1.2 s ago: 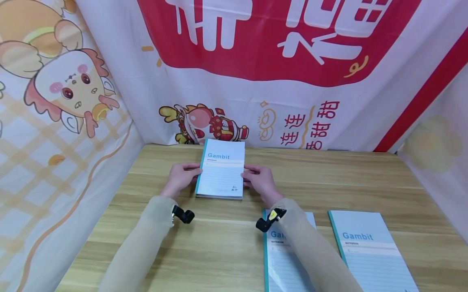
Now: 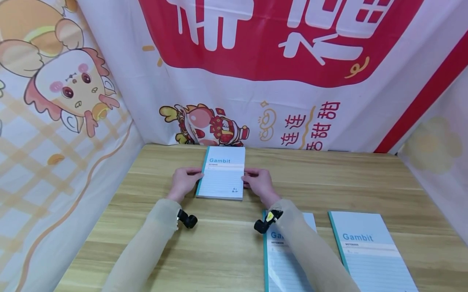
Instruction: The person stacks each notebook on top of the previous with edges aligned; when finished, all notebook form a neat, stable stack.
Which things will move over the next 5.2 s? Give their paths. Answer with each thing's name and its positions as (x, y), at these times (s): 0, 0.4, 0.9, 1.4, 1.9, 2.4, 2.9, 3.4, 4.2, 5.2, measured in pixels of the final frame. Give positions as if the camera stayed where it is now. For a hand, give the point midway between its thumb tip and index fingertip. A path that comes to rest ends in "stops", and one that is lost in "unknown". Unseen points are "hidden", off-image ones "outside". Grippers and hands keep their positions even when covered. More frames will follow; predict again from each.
left hand: (199, 170) (199, 171) (199, 170) (199, 171) (196, 169) (194, 165) (203, 170) (214, 174) (231, 189) (253, 224)
right hand: (239, 173) (239, 173) (239, 173) (238, 175) (238, 173) (245, 169) (256, 166) (269, 168) (294, 186) (307, 209)

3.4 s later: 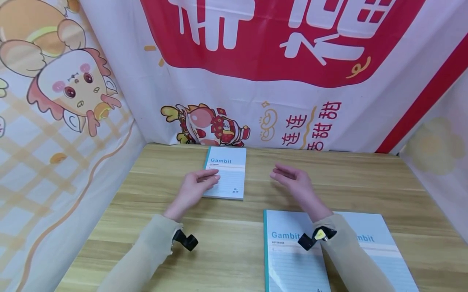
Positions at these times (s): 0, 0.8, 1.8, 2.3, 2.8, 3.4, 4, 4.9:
light blue Gambit notebook: (295, 253) (295, 253) (295, 253) (295, 253) (296, 253) (297, 254) (291, 246) (289, 238)
left hand: (215, 174) (232, 189) (254, 224) (259, 233) (260, 233) (265, 232) (263, 225) (261, 219)
right hand: (270, 168) (295, 186) (308, 210) (310, 219) (312, 223) (312, 223) (312, 222) (308, 223)

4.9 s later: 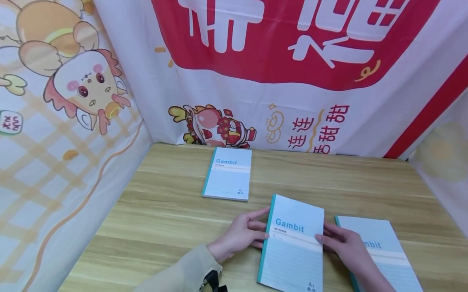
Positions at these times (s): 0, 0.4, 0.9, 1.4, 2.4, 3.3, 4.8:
light blue Gambit notebook: (294, 241) (291, 235) (285, 229) (283, 227) (278, 222) (274, 213) (259, 204)
left hand: (265, 220) (261, 215) (257, 210) (254, 208) (249, 206) (244, 205) (230, 199)
right hand: (314, 227) (309, 230) (305, 234) (303, 233) (299, 228) (295, 218) (280, 208)

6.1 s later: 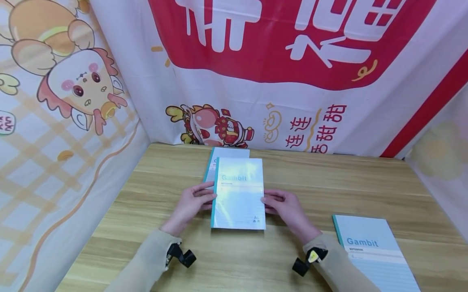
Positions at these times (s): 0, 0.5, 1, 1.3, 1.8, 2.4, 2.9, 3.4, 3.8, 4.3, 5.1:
light blue Gambit notebook: (239, 191) (233, 181) (228, 172) stops
left hand: (212, 188) (207, 178) (203, 169) stops
right hand: (259, 194) (253, 184) (246, 175) (244, 173) stops

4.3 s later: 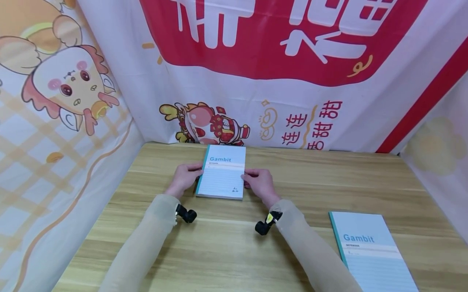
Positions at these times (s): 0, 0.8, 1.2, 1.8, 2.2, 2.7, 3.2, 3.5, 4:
left hand: (199, 166) (200, 166) (200, 166) (197, 157) (206, 160) (223, 169) (243, 183) (256, 189) (284, 206)
right hand: (239, 173) (238, 173) (239, 172) (249, 169) (261, 168) (283, 172) (300, 177) (309, 182) (329, 189)

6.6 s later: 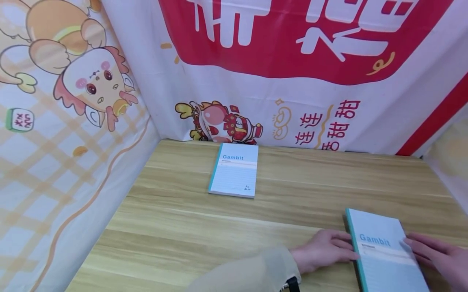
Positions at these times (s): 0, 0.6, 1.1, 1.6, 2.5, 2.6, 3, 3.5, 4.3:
light blue Gambit notebook: (386, 257) (371, 244) (368, 241) (359, 231) (333, 208) (331, 206) (324, 205) (312, 203) (305, 193)
left hand: (352, 247) (339, 235) (335, 231) (325, 221) (301, 202) (299, 201) (290, 197) (276, 196) (269, 200)
right hand: (407, 237) (394, 230) (390, 229) (385, 230) (352, 225) (349, 224) (339, 219) (328, 215) (320, 207)

